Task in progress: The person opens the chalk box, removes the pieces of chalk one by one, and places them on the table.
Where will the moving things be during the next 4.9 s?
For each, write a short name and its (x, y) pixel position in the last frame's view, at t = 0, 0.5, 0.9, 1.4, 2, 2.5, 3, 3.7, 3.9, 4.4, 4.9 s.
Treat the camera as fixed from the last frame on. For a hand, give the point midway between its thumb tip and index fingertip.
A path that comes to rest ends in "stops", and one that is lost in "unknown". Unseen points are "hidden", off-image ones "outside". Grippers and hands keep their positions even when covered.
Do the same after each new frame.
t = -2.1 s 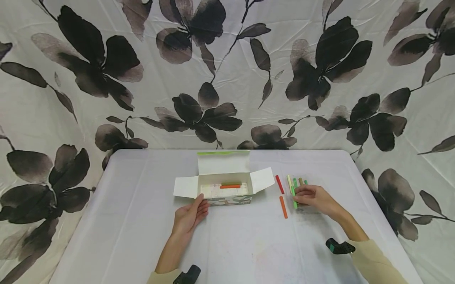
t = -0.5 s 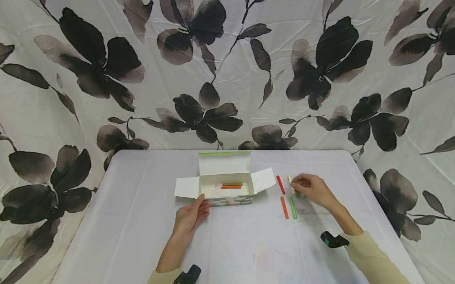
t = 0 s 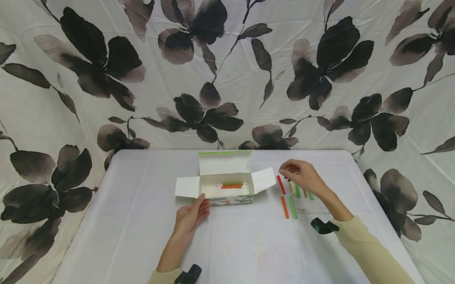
light orange chalk stick: hidden hidden hidden hidden hidden hidden hidden (230, 183) (235, 180) (250, 173) (266, 172)
right hand: (273, 171) (253, 169) (238, 175) (225, 188) (224, 194) (224, 195) (223, 195) (224, 183) (228, 179) (243, 173) (259, 171)

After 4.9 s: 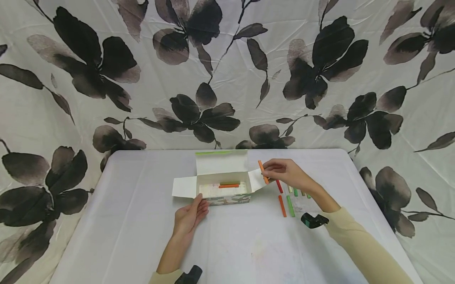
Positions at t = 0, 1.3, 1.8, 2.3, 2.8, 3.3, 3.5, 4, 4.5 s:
light orange chalk stick: (263, 172) (298, 197) (299, 208) stops
right hand: (256, 171) (291, 193) (291, 206) (288, 205) (287, 188) (277, 174) (270, 170) (249, 168) (232, 174)

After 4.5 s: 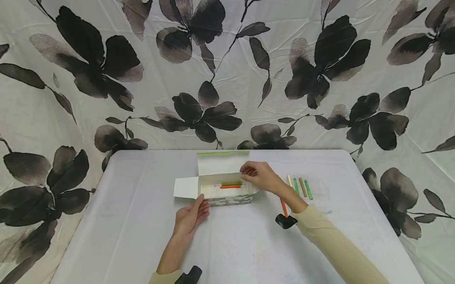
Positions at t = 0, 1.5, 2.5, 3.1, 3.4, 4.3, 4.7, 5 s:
dark orange chalk stick: (230, 187) (230, 187) (224, 190) (230, 185) (237, 179) (267, 178) (281, 184) (291, 189)
right hand: (234, 174) (224, 184) (219, 190) (222, 185) (228, 178) (258, 177) (272, 181) (283, 187)

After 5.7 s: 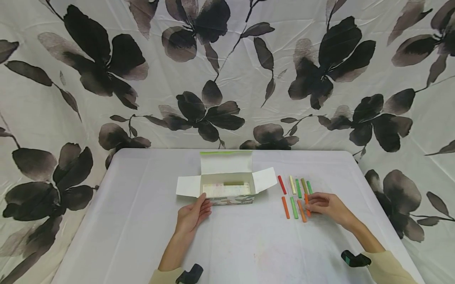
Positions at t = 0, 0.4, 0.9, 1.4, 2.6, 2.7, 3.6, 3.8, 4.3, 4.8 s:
right hand: (299, 201) (299, 207) (299, 200) (293, 183) (251, 168) (247, 168) (226, 182) stops

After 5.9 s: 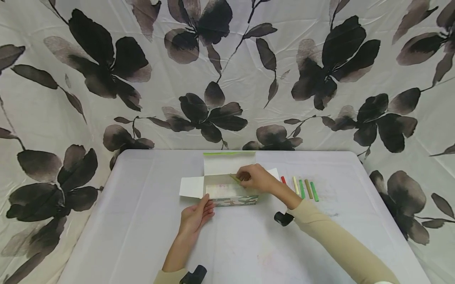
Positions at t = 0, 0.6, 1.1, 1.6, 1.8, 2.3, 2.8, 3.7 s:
olive green chalk stick: (238, 181) (255, 173) (273, 172) (294, 176) (300, 181) (312, 195) (319, 211) (318, 214)
right hand: (232, 181) (247, 174) (265, 172) (286, 177) (292, 181) (305, 194) (310, 210) (315, 202)

